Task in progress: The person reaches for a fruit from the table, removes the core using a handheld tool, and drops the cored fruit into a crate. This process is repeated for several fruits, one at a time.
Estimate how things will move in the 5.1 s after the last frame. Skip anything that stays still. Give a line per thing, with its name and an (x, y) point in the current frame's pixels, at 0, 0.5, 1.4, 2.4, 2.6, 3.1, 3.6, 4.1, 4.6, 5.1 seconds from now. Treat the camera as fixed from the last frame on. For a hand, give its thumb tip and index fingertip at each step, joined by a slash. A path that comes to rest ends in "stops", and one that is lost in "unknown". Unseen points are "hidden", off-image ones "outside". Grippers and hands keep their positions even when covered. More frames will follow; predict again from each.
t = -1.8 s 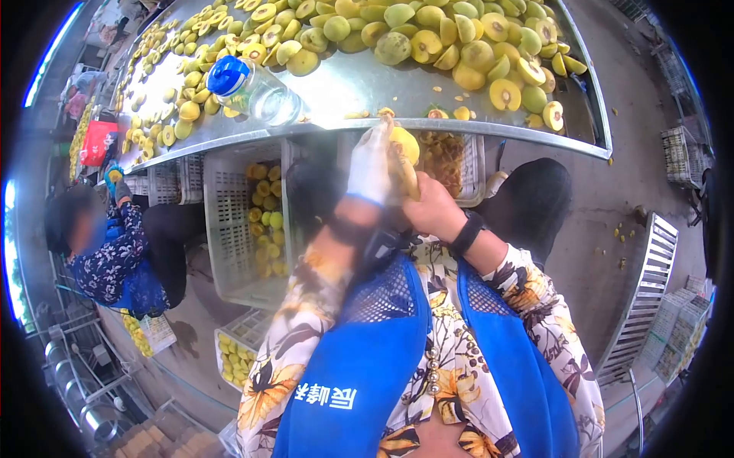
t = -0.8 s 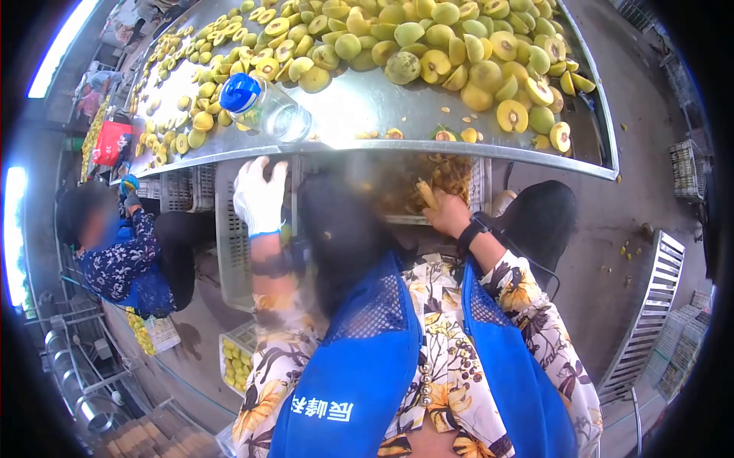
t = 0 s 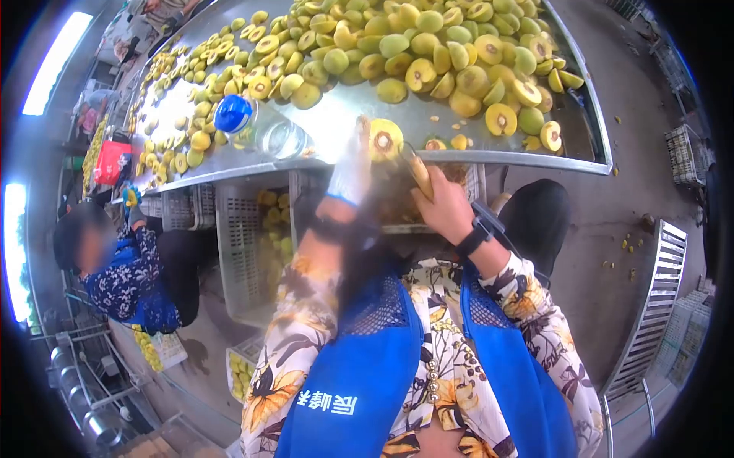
wooden-handled coring tool: (420, 173) (415, 180) (439, 165) (406, 199) (401, 201) (401, 207) (400, 200) (394, 208) (390, 210) (393, 215)
yellow-green peach half: (383, 140) (400, 158) (409, 162) (397, 177) (394, 174) (394, 179) (394, 171) (391, 179) (379, 183) (390, 188)
left hand: (373, 137)/(371, 128) (382, 147)/(391, 148) (386, 160)/(392, 149) (388, 147)/(399, 159) (386, 167)/(384, 153) (385, 158)/(399, 156) (384, 151)/(395, 151) (379, 157)/(389, 160) (354, 165)/(371, 161) (373, 160)/(389, 170)
right hand: (415, 192)/(426, 174) (417, 201)/(428, 193) (413, 170)/(414, 174) (412, 218)/(416, 205) (394, 224)/(394, 218) (403, 224)/(410, 208) (397, 220)/(399, 210) (393, 236)/(391, 223) (385, 225)/(391, 205) (391, 229)/(392, 220)

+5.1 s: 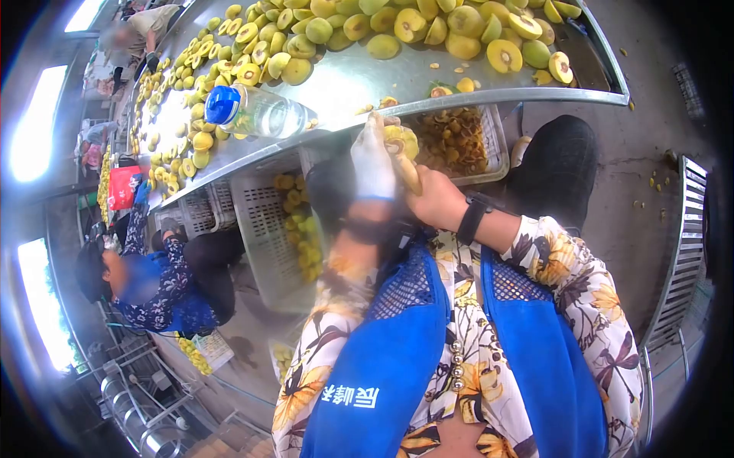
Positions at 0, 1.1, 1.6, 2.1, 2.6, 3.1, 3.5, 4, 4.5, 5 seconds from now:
wooden-handled coring tool: (407, 172) (412, 180) (411, 182) (406, 171) (423, 164) (441, 133) (415, 148) (413, 160) (416, 169) (428, 152)
yellow-green peach half: (399, 143) (403, 148) (405, 151) (373, 147) hidden hidden hidden hidden hidden hidden
yellow-green peach half: (383, 46) (383, 46) (383, 46) (383, 46) (383, 46) (379, 82) (391, 126) (404, 132) (391, 134) hidden
left hand: (374, 116)/(394, 125) (389, 123)/(403, 129) (389, 126)/(401, 130) (342, 130)/(363, 130) (351, 60)/(345, 49) (356, 72)/(365, 70) (362, 105)/(394, 107) (385, 114)/(396, 115) (390, 118)/(393, 119) (374, 56)/(354, 33)
right hand: (408, 187)/(408, 177) (411, 209)/(411, 203) (410, 208)/(408, 204) (402, 198)/(400, 195) (425, 188)/(430, 176) (438, 153)/(446, 134) (417, 169)/(425, 153) (419, 182)/(418, 170) (418, 197)/(409, 193) (429, 170)/(432, 153)

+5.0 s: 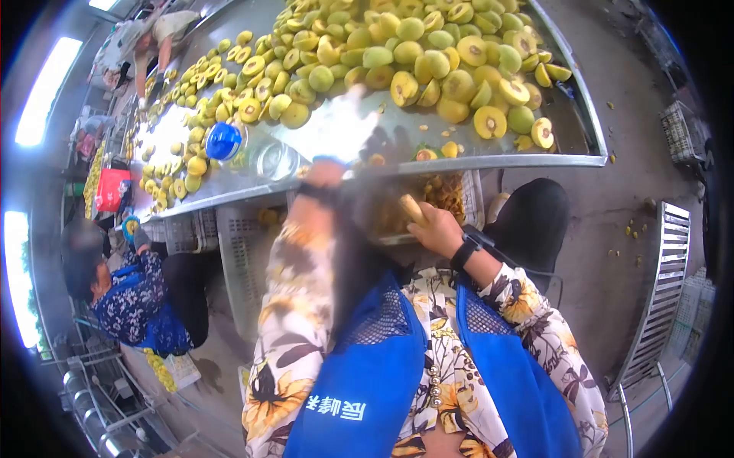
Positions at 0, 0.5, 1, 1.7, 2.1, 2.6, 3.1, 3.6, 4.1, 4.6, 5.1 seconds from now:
wooden-handled coring tool: (411, 208) (468, 157) (411, 189) (411, 193) (418, 189) (403, 213) (400, 221) (398, 217) (398, 214) (405, 208) (398, 214)
split yellow-green peach piece: (404, 88) (410, 134) (382, 195) (396, 224) (377, 202) (388, 199) (381, 206) (385, 202) (392, 199) (382, 198) (391, 196)
left hand: (373, 117)/(358, 91) (403, 148)/(411, 123) (355, 176)/(377, 166) (400, 207)/(401, 200) (359, 187)/(366, 181) (368, 184)/(377, 178) (373, 184)/(385, 181) (375, 181)/(385, 176) (376, 182)/(381, 174) (367, 186)/(369, 176) (377, 188)/(372, 173)
right hand: (410, 225)/(414, 210) (451, 163)/(449, 157) (394, 203)/(405, 191) (403, 217)/(403, 203) (403, 206)/(420, 204) (402, 232)/(414, 225) (404, 240)/(410, 231) (403, 237)/(404, 230) (400, 233)/(407, 224) (401, 225)/(414, 215) (408, 231)/(416, 225)

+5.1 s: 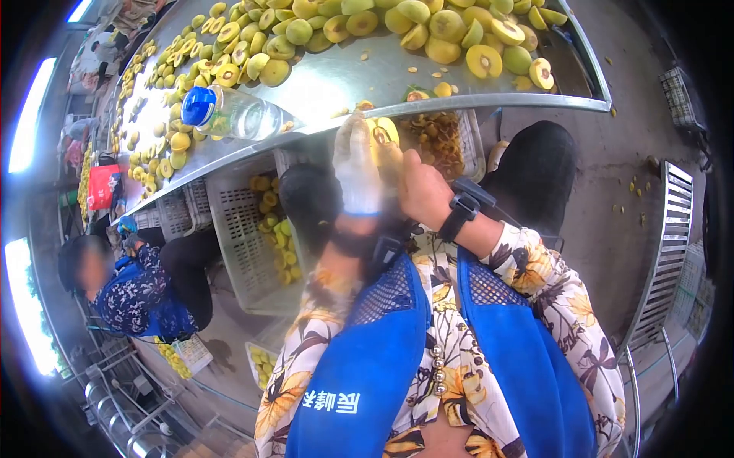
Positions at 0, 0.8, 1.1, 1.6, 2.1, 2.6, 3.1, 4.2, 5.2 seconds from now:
wooden-handled coring tool: (391, 159) (391, 166) (392, 176) (389, 174) (386, 166) (380, 178) (384, 183) (373, 190) (384, 173)
split yellow-green peach piece: (381, 139) (381, 152) (374, 143) (373, 141) (373, 154) (369, 164) (375, 165) (364, 168) (376, 157)
left hand: (364, 131)/(358, 116) (369, 129)/(374, 122) (375, 134)/(374, 126) (380, 134)/(374, 126) (357, 134)/(366, 132) (355, 151)/(360, 147) (367, 149)/(369, 149) (340, 154)/(356, 153) (352, 146)/(366, 144)
right hand: (403, 178)/(412, 170) (403, 188)/(410, 179) (389, 201)/(394, 193) (385, 199)/(389, 194) (389, 187)/(399, 178) (386, 196)/(387, 177) (382, 206)/(390, 199) (377, 201)/(384, 186) (389, 190)/(400, 187)

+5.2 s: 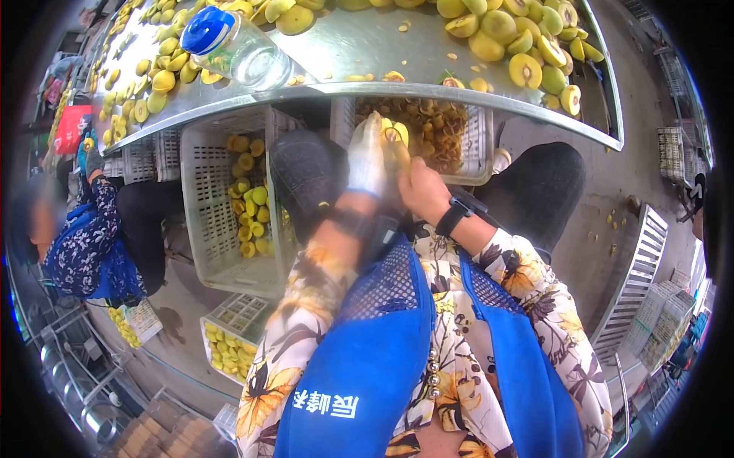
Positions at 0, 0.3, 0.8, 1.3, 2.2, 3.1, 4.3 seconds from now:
wooden-handled coring tool: (399, 155) (396, 161) (397, 166) (394, 162) (400, 163) (392, 165) (397, 171)
left hand: (372, 118)/(383, 120) (379, 125)/(381, 120) (387, 120)/(392, 126) (381, 124)/(386, 127) (386, 119)/(392, 127) (370, 115)/(382, 123) (371, 122)/(382, 130)
right hand: (402, 174)/(412, 172) (399, 185)/(407, 174) (400, 193)/(396, 177) (389, 187)/(389, 182) (403, 184)/(411, 172) (390, 179)/(396, 179) (391, 190)/(403, 184)

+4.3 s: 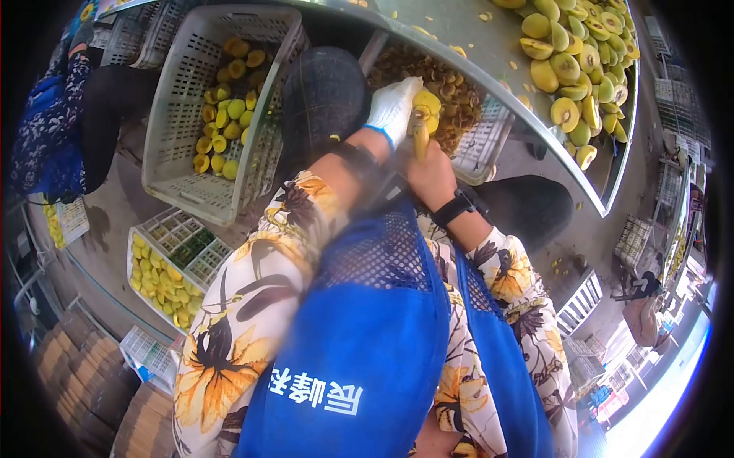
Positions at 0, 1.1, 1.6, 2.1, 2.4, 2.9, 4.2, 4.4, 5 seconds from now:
wooden-handled coring tool: (421, 140) (429, 131) (421, 138) (422, 136) (435, 134) (424, 133) (426, 141) stops
split yellow-green peach piece: (425, 112) (427, 107) (427, 113) (432, 113) (445, 105) (435, 104) (430, 116) stops
left hand: (419, 81)/(422, 94) (422, 79)/(425, 91) (427, 85)/(431, 94) (433, 77)/(433, 90) (447, 82)/(442, 84) (435, 73)/(435, 83) (426, 79)/(433, 93) (424, 84)/(428, 98) (429, 80)/(436, 94)
right hand: (409, 156)/(419, 154) (413, 154)/(415, 148) (412, 156)/(412, 156) (411, 158)/(411, 158) (417, 147)/(425, 143) (417, 144)/(424, 139) (415, 158)/(416, 154) (411, 162)/(411, 163) (411, 162)/(413, 158)

